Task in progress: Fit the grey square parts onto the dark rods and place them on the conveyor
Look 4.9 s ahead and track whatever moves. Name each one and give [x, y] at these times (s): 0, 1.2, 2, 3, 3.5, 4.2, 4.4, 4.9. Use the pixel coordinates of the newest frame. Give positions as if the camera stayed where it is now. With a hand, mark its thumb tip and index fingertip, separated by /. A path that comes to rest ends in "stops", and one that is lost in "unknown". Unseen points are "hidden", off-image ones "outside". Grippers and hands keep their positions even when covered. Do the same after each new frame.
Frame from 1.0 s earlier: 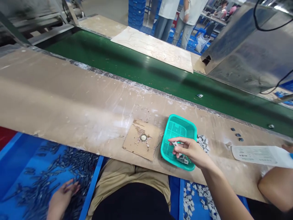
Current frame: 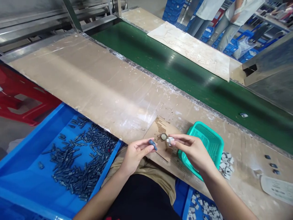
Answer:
grey square part: [171, 141] [226, 101] [238, 109] stops
dark rod: [153, 145] [228, 98] [236, 110] stops
grey square part: hidden hidden [198, 145] [186, 138] [179, 134] [195, 156] [199, 162] [197, 163]
dark rod: hidden hidden hidden hidden [98, 150] [158, 150] [160, 160] [164, 165]
left hand: [154, 147]/[153, 140] [115, 125]/[113, 113] unknown
right hand: [170, 142]/[168, 136] [216, 100]/[218, 100] [197, 146]/[194, 141] [169, 138]/[160, 133] [178, 138]/[182, 131] [188, 164]/[205, 157] [191, 168]/[209, 163] [189, 171]/[209, 164]

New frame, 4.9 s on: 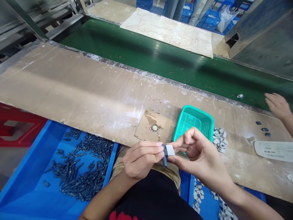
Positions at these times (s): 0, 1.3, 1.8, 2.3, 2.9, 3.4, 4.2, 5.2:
grey square part: [170, 150] [227, 82] stops
dark rod: [165, 155] [221, 79] [221, 79] hidden hidden hidden hidden hidden
grey square part: hidden [196, 132] [207, 128] [189, 126] [152, 131] [156, 130] [159, 148] [222, 90]
dark rod: hidden hidden hidden [109, 150] [110, 157] [125, 153] [159, 148] [222, 88]
right hand: [171, 158]/[189, 147] [193, 137]/[190, 132] [200, 129]/[192, 125] [185, 130]/[186, 124] [155, 133]/[150, 127] [157, 133]/[155, 128] [161, 154]/[159, 145] [215, 83]/[215, 82]

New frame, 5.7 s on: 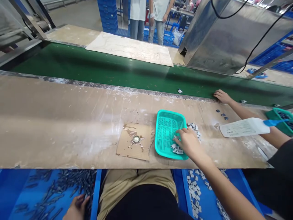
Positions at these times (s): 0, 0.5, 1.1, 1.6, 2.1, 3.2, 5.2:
grey square part: hidden [170, 134] [149, 136] [151, 134] [160, 143] [208, 94] [208, 94]
dark rod: hidden [73, 202] [75, 204] [92, 180] [121, 172] [259, 104] [259, 104]
white glue bottle with blue nozzle: [245, 128] [245, 128] [245, 128] [245, 128] [245, 128] [245, 128] [102, 139]
left hand: [86, 196]/[85, 198] [81, 200]/[77, 198] [103, 189]/[103, 186] [113, 171]/[116, 168] [130, 168]/[129, 167] [174, 146]/[168, 130] [112, 144]/[124, 137]
right hand: [176, 138]/[176, 135] [166, 136]/[162, 135] [137, 143]/[131, 142] [135, 147]/[132, 141] [140, 162]/[148, 152] [207, 116]/[206, 115] unknown

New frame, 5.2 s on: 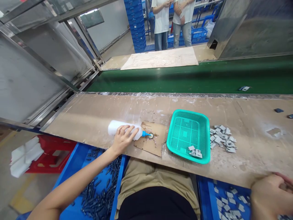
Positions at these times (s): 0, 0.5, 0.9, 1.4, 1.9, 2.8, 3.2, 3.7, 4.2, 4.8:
white glue bottle with blue nozzle: [125, 130] [126, 128] [127, 129] [256, 82] outside outside stops
grey square part: hidden hidden hidden hidden hidden hidden [175, 142] [147, 127] [129, 133] [128, 130]
dark rod: hidden hidden hidden hidden hidden hidden hidden [97, 182] [114, 174] [137, 150]
left hand: [131, 134]/[139, 130] [132, 133]/[141, 131] [130, 134]/[135, 122] outside outside [109, 189]/[113, 185] [108, 188]/[109, 188] [101, 189]/[101, 187] [120, 181]/[120, 175] [130, 149]/[134, 149]

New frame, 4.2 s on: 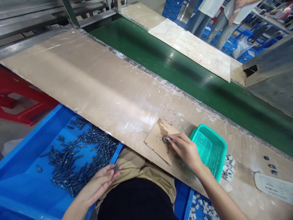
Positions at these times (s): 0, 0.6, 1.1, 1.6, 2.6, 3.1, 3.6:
grey square part: [168, 139] [179, 139] [194, 150] [201, 158] [253, 101] stops
dark rod: [115, 169] [149, 148] [163, 145] [169, 151] [246, 103] stops
left hand: [115, 173]/[115, 165] [152, 151]/[151, 150] [162, 147]/[164, 145] [164, 155]/[176, 154] unknown
right hand: [172, 142]/[167, 137] [177, 139]/[176, 136] [182, 147]/[178, 141] [180, 152]/[177, 147] [230, 103]/[229, 102] [209, 167]/[205, 161] [209, 157]/[201, 151]

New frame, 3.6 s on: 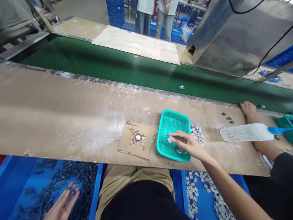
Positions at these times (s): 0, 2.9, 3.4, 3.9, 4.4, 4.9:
grey square part: [171, 139] [188, 96] stops
grey square part: hidden hidden [176, 141] [169, 132] [136, 135] [133, 140]
dark rod: hidden hidden hidden hidden [107, 167] [120, 157]
right hand: [173, 140]/[167, 137] [178, 126]/[177, 123] [178, 141]/[172, 139] [171, 130]/[167, 129] [140, 136]/[133, 129] [138, 139]/[132, 137]

